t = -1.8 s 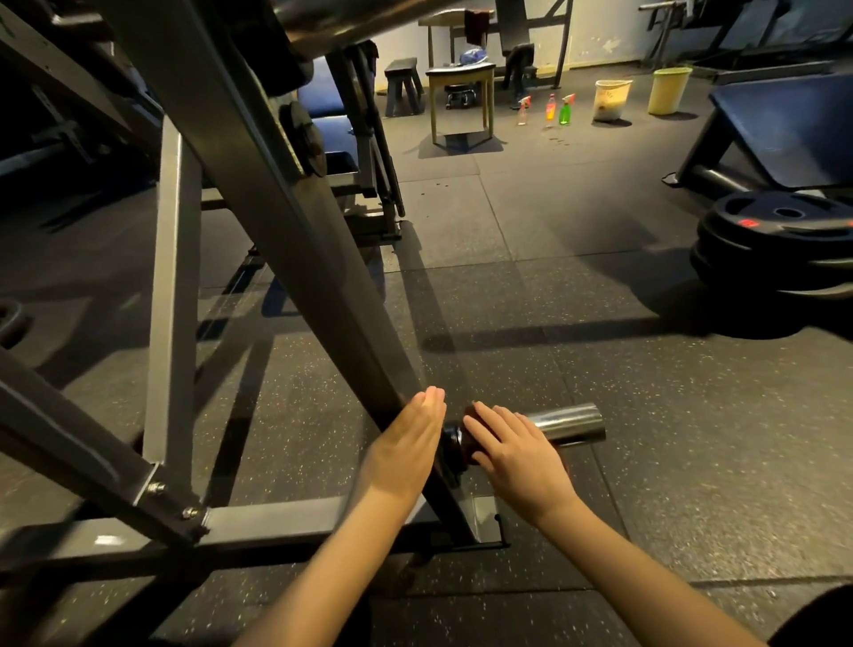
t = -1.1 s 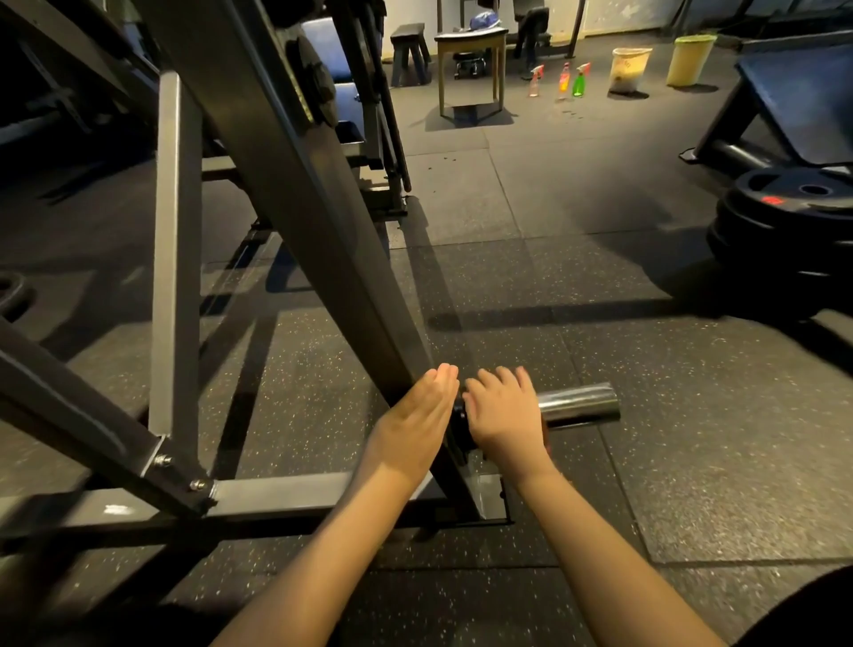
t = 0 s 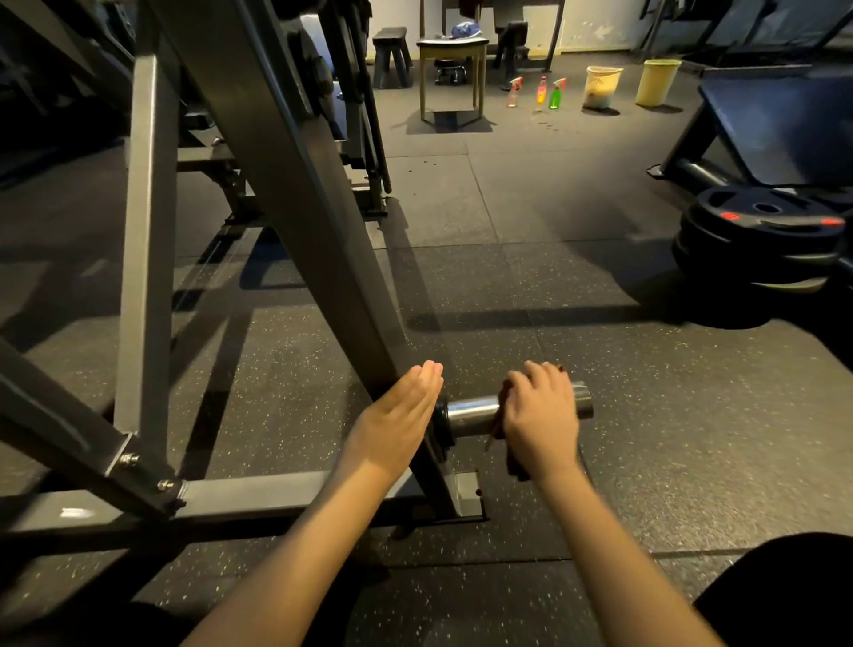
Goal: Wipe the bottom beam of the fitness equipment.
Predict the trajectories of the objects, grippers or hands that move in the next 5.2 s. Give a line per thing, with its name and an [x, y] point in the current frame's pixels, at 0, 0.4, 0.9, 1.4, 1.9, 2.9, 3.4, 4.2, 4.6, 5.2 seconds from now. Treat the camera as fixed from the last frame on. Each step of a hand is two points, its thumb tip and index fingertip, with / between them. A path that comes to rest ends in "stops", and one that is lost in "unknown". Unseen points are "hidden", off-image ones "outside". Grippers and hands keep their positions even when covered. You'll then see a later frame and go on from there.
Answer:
dark red cleaning cloth: [513, 434] [526, 432] [533, 398] [553, 415] [576, 387] [554, 433] [530, 438] [487, 401] [481, 401] [411, 489]
left hand: [414, 418]/[436, 368] [416, 418]/[437, 368] [420, 426]/[434, 369] [425, 424]/[434, 368] [423, 421]/[430, 367] [423, 423]/[431, 366] [427, 425]/[434, 367] [421, 425]/[425, 365] [425, 421]/[439, 370] [280, 416]/[266, 337]
right hand: [509, 391]/[510, 390] [534, 393]/[537, 389] [508, 413]/[512, 401] [547, 426]/[564, 390] [544, 408]/[543, 399] [543, 367]/[544, 377] [520, 390]/[530, 394] [481, 432]/[482, 390] [473, 447]/[466, 401] [384, 447]/[379, 411]

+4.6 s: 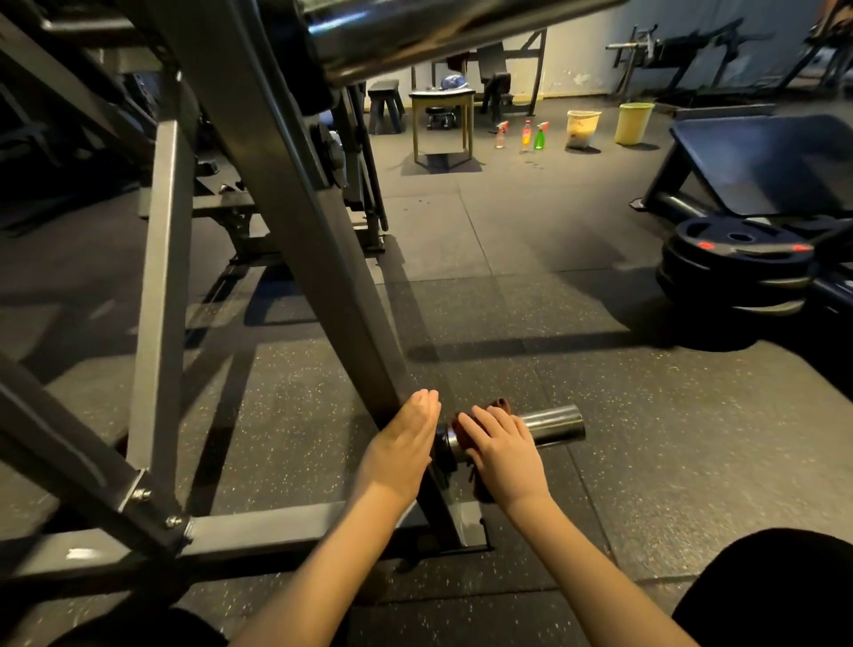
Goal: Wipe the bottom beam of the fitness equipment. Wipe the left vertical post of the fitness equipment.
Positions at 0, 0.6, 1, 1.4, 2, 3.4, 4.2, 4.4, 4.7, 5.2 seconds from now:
dark red cleaning cloth: [480, 427] [416, 509] [79, 497] outside outside outside outside outside outside outside
left hand: [427, 447]/[439, 397] [298, 440]/[286, 370] outside outside outside outside outside outside outside outside
right hand: [474, 472]/[465, 428] [390, 470]/[385, 436] [50, 439]/[21, 417] outside outside outside outside outside outside outside

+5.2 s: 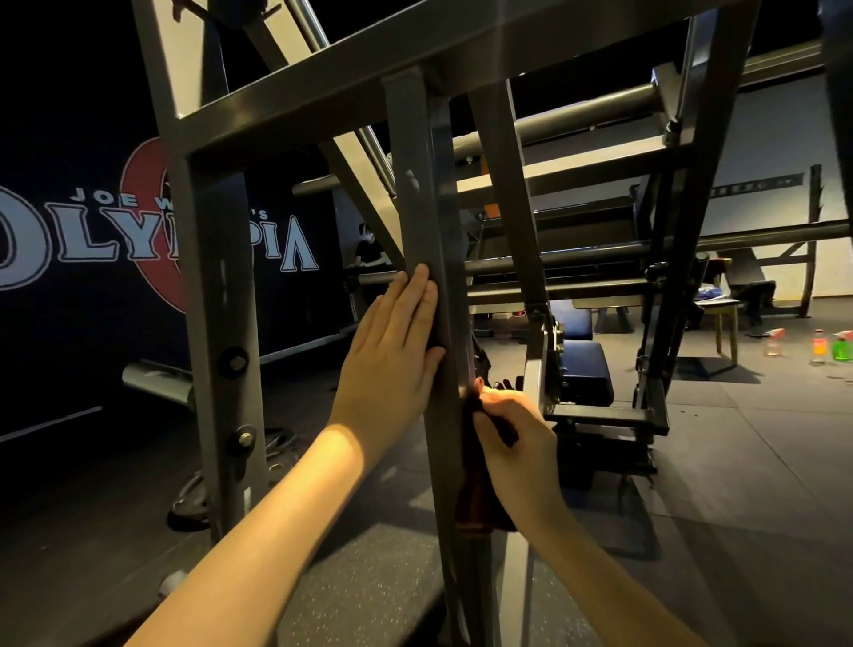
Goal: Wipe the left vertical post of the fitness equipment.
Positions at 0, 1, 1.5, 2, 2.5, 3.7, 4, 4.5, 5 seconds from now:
dark red cleaning cloth: [478, 474] [474, 472] [476, 483] [480, 467] [478, 475] [480, 537] [472, 483] [472, 505] [463, 510]
left hand: [434, 347]/[425, 282] [436, 344]/[426, 280] [436, 343]/[424, 279] [436, 342]/[424, 278] [439, 352]/[424, 289] [445, 504]/[433, 402] [442, 496]/[434, 400] [442, 491]/[434, 399] [438, 486]/[436, 399]
right hand: [476, 413]/[470, 404] [474, 413]/[470, 402] [473, 414]/[466, 405] [477, 402]/[466, 394] [474, 409]/[467, 397] [486, 470]/[478, 467] [475, 428]/[467, 415] [476, 440]/[472, 422] [469, 451]/[469, 434]

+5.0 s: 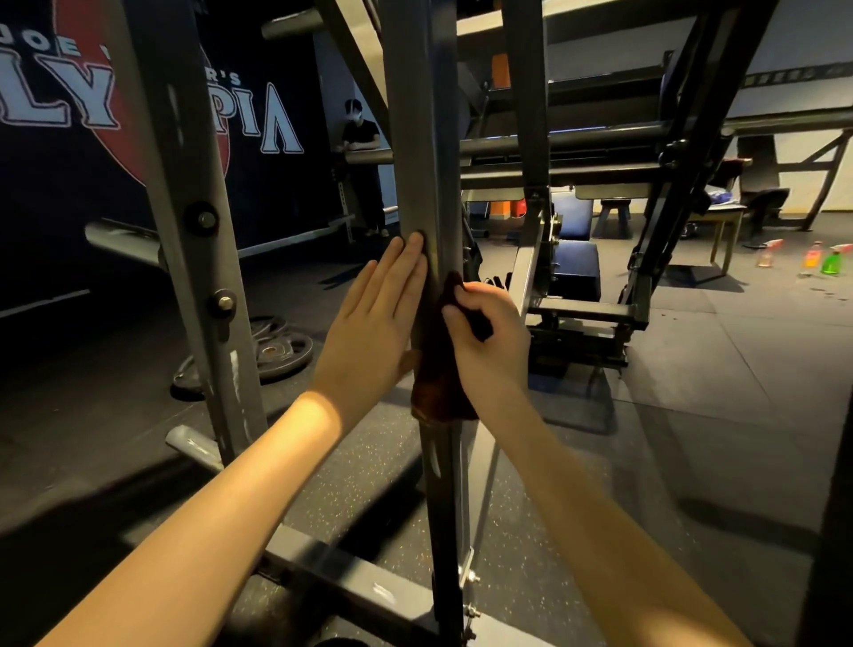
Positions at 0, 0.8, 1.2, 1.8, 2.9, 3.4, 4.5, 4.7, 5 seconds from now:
dark red cleaning cloth: [440, 363] [456, 414] [452, 442] [446, 404] [456, 490] [460, 509] [463, 493] [440, 511] [453, 472]
left hand: [418, 345]/[418, 254] [423, 353]/[414, 255] [426, 356]/[416, 254] [423, 354]/[416, 253] [422, 361]/[417, 273] [436, 460]/[419, 368] [433, 449]/[418, 365] stops
right hand: [449, 310]/[451, 292] [463, 356]/[459, 352] [466, 381]/[459, 383] [461, 350]/[458, 336] [469, 425]/[463, 419] [468, 449]/[463, 442] [465, 451]/[466, 430] [458, 476]/[460, 457] [462, 432]/[479, 414]

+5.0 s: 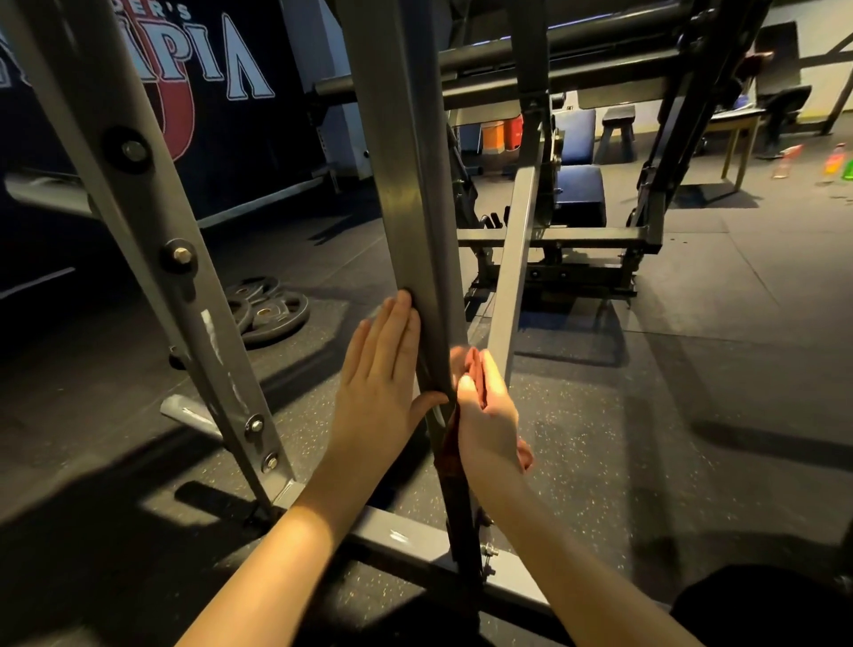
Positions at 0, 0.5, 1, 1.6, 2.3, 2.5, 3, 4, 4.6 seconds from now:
dark red cleaning cloth: [460, 420] [458, 417] [458, 413] [463, 484] [454, 374] [455, 434] [454, 404] outside outside
left hand: [436, 399]/[411, 305] [437, 396]/[408, 305] [436, 398]/[409, 306] [437, 397]/[410, 308] [428, 395]/[411, 310] [439, 397]/[410, 309] [441, 393]/[409, 310] outside outside
right hand: [466, 376]/[484, 355] [460, 392]/[478, 369] [469, 378]/[477, 359] [472, 449]/[464, 446] [458, 352]/[458, 343] [466, 396]/[466, 390] [462, 376]/[471, 355] outside outside

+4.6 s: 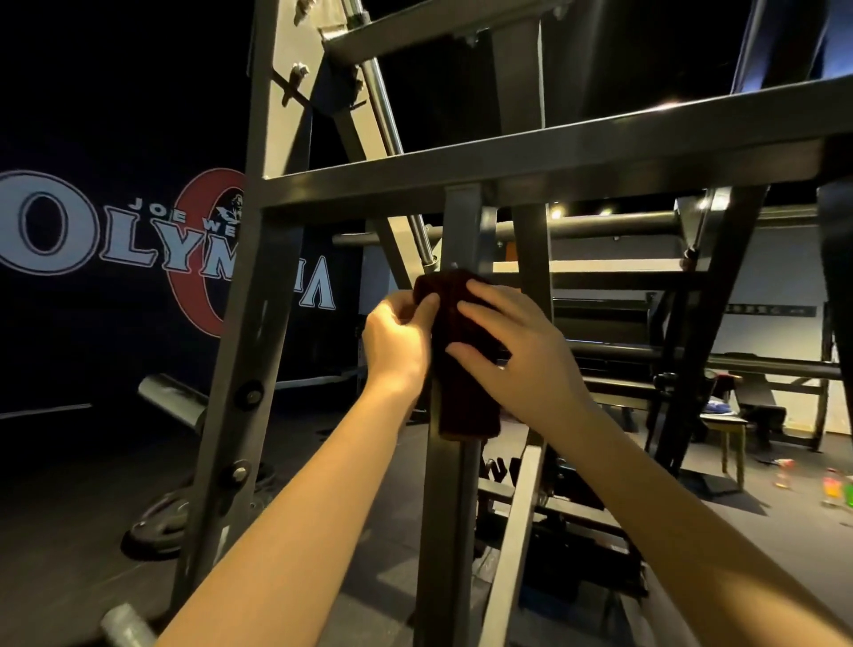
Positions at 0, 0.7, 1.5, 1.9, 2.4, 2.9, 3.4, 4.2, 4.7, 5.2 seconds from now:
dark red cleaning cloth: [460, 360] [471, 362] [447, 341] [466, 289] [485, 233] [488, 260] [480, 329] [480, 312] [474, 381] [473, 344]
left hand: [431, 294]/[432, 297] [474, 356]/[462, 290] [450, 323]/[435, 299] [436, 255]/[434, 236] [495, 222]/[430, 182] [490, 254]/[440, 210] [483, 325]/[445, 280] [475, 307]/[449, 250] [473, 375]/[449, 316] [471, 333]/[446, 284]
right hand: [457, 339]/[460, 301] [488, 337]/[470, 299] [467, 313]/[480, 286] [480, 267]/[485, 248] [536, 220]/[526, 180] [538, 237]/[524, 175] [524, 243]/[514, 184] [494, 270]/[478, 260] [487, 292]/[476, 265] [488, 327]/[476, 292]

